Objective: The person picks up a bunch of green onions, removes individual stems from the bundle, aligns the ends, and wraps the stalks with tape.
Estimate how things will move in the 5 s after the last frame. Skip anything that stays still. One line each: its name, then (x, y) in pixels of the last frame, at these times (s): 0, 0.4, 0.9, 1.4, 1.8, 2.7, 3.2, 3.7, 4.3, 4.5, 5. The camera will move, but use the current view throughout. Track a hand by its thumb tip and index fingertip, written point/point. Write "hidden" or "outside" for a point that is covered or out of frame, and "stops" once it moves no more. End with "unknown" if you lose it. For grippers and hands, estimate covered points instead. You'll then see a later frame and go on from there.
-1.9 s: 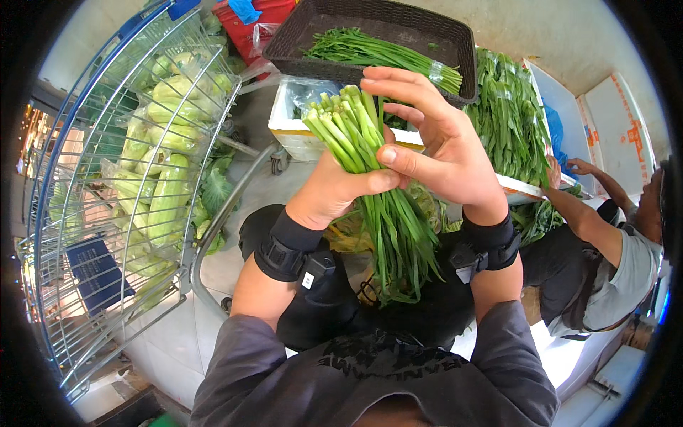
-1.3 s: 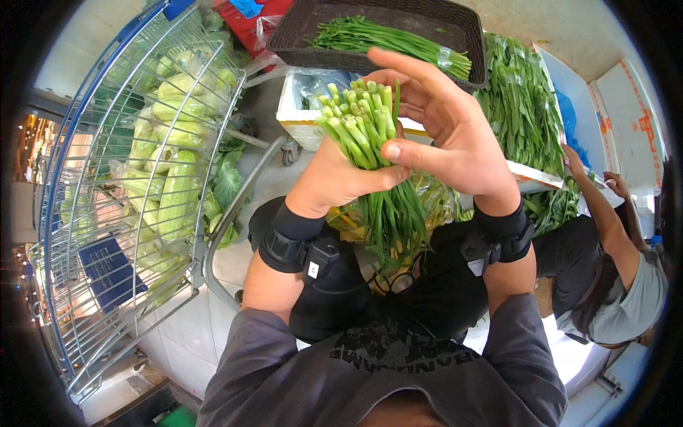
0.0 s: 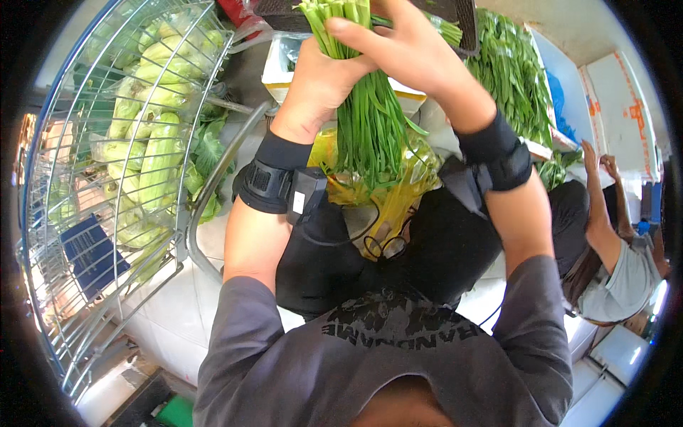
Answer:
bunch of green onions: (363, 85) (343, 87) (344, 79) (355, 89) (385, 97) (385, 99) (386, 107) (361, 116) (328, 129) (314, 128) (216, 115)
left hand: (382, 49)/(373, 28) (343, 31)/(338, 24) (334, 27)/(334, 23) (382, 56)/(372, 44) (420, 98)/(409, 60) (415, 106)/(402, 65) (413, 112)/(407, 80) (404, 108)/(395, 77) (320, 65)/(286, 34) (296, 58)/(268, 34) (198, 69)/(176, 69)
right hand: (341, 30)/(351, 4) (374, 94)/(381, 83) (386, 123)/(385, 114) (476, 112)/(468, 104) (382, 97)/outside (356, 98)/(341, 31) (358, 54)/(359, 23) (332, 68)/(342, 43) (233, 35)/(234, 29) (208, 49)/(207, 29) (366, 107)/(368, 106)

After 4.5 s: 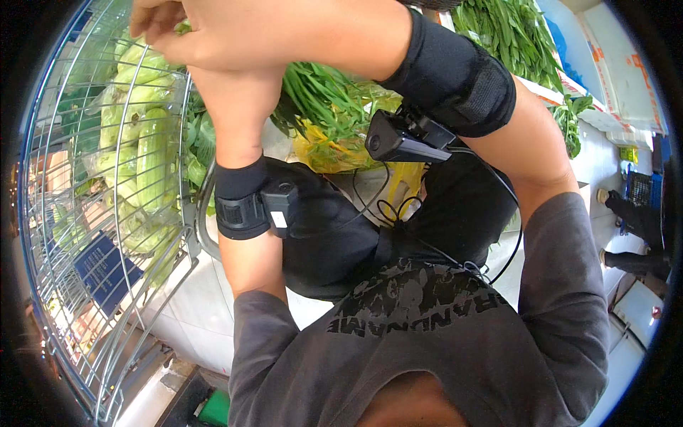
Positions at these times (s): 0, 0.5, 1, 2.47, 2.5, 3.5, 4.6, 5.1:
bunch of green onions: (307, 88) (198, 95) (197, 91) (279, 70) (281, 69) (389, 119) (455, 13) outside
left hand: (274, 18)/(239, 1) (169, 53)/(147, 61) (178, 50)/(163, 59) (327, 55)/(287, 27) (328, 54)/(287, 25) (455, 96)/(465, 55) (422, 34)/(402, 1) (441, 49)/(412, 11)
right hand: (167, 23)/(163, 6) (363, 64)/(365, 63) (323, 154)/(318, 147) (309, 35)/(298, 23) (310, 35)/(299, 23) (443, 65)/(419, 25) (525, 20)/(521, 14) (419, 85)/(432, 67)

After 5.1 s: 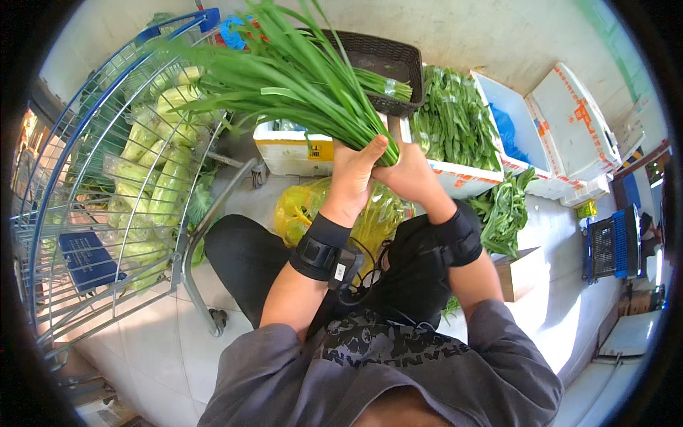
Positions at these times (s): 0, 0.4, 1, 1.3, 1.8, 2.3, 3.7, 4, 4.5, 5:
bunch of green onions: (315, 96) (333, 118) (334, 137) (325, 128) (305, 119) (323, 116) (367, 138) (366, 143) (370, 132) (361, 131)
left hand: (381, 139)/(371, 117) (389, 162)/(377, 147) (383, 169)/(377, 154) (375, 152)/(362, 133) (376, 142)/(353, 116) (382, 141)/(373, 131) (392, 130)/(387, 135) (389, 134)/(390, 143) (396, 128)/(396, 138) (386, 122)/(384, 129)
right hand: (371, 166)/(382, 156) (364, 192)/(374, 189) (373, 199)/(385, 193) (370, 193)/(376, 169) (418, 145)/(373, 130) (415, 149)/(373, 140) (473, 158)/(434, 126) (453, 145)/(426, 138) (448, 142)/(417, 148) (479, 170)/(426, 127)

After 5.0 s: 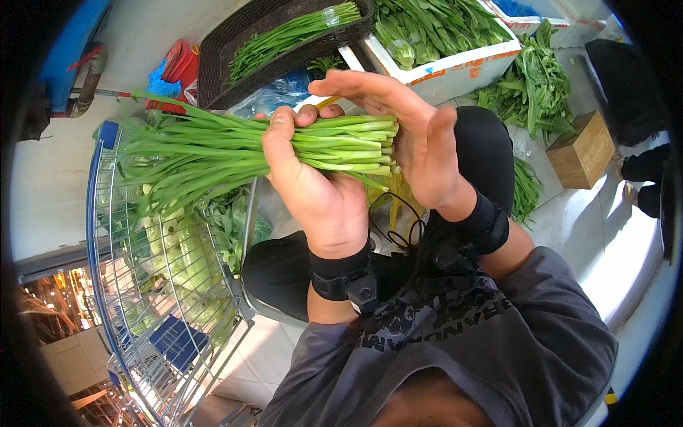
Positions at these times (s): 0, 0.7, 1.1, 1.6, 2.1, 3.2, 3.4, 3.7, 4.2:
bunch of green onions: (256, 149) (218, 153) (212, 132) (207, 150) (210, 138) (218, 112) (226, 120) (258, 140) (297, 135)
left hand: (277, 113)/(287, 118) (280, 109)/(264, 112) (328, 100)/(290, 91) (340, 109)/(313, 101) (342, 109)/(299, 97) (331, 94)/(313, 88) (356, 103)/(308, 83) (371, 118)/(323, 98) (383, 127)/(348, 104)
right hand: (439, 106)/(333, 75) (360, 133)/(334, 99) (369, 82)/(324, 90) (367, 77)/(318, 94) (372, 76)/(317, 97) (356, 181)/(324, 89) (369, 175)/(344, 112) (382, 167)/(349, 120) (399, 166)/(374, 115)

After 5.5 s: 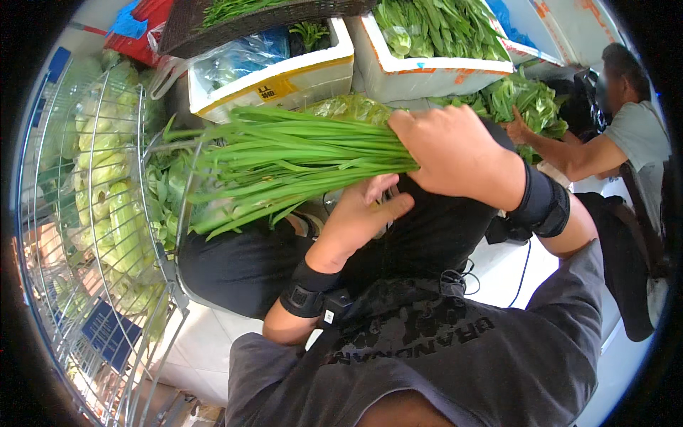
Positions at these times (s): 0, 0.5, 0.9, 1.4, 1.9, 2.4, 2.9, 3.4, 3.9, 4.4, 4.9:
bunch of green onions: (315, 155) (314, 130) (300, 137) (352, 113) (366, 86) (362, 107) (340, 105) (363, 118) (354, 123) (357, 142) (356, 141)
left hand: (408, 202)/(395, 163) (420, 147)/(379, 7) (417, 116)/(331, 4) (414, 89)/(388, 38) (403, 97)/(391, 48) (398, 107)/(391, 72) (379, 90)/(369, 62) (404, 110)/(399, 76) (399, 132)/(403, 82) (390, 165)/(406, 97) (388, 171)/(407, 99)
right hand: (418, 156)/(413, 131) (422, 101)/(415, 87) (413, 92)/(410, 81) (419, 56)/(405, 42) unknown

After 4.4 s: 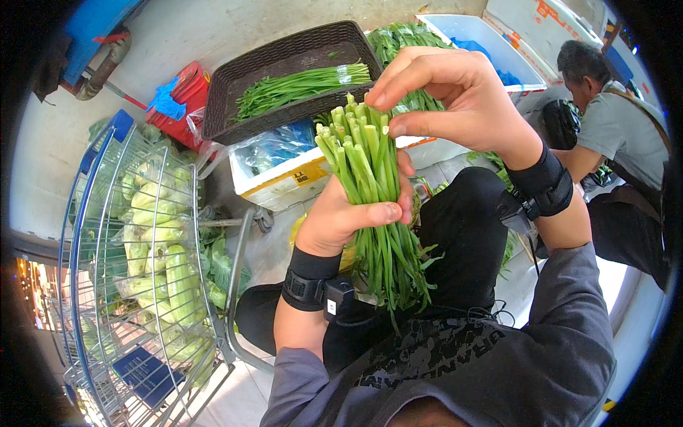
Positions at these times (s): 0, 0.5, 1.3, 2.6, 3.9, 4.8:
left hand: (400, 212)/(406, 169) (399, 215)/(406, 171) (398, 218)/(408, 167) (399, 234)/(414, 168) (407, 244)/(419, 182) (405, 242)/(418, 179)
right hand: (397, 129)/(385, 109) (398, 136)/(382, 101) (397, 144)/(377, 97) (396, 162)/(367, 108) (404, 179)/(360, 116) (410, 171)/(348, 121)

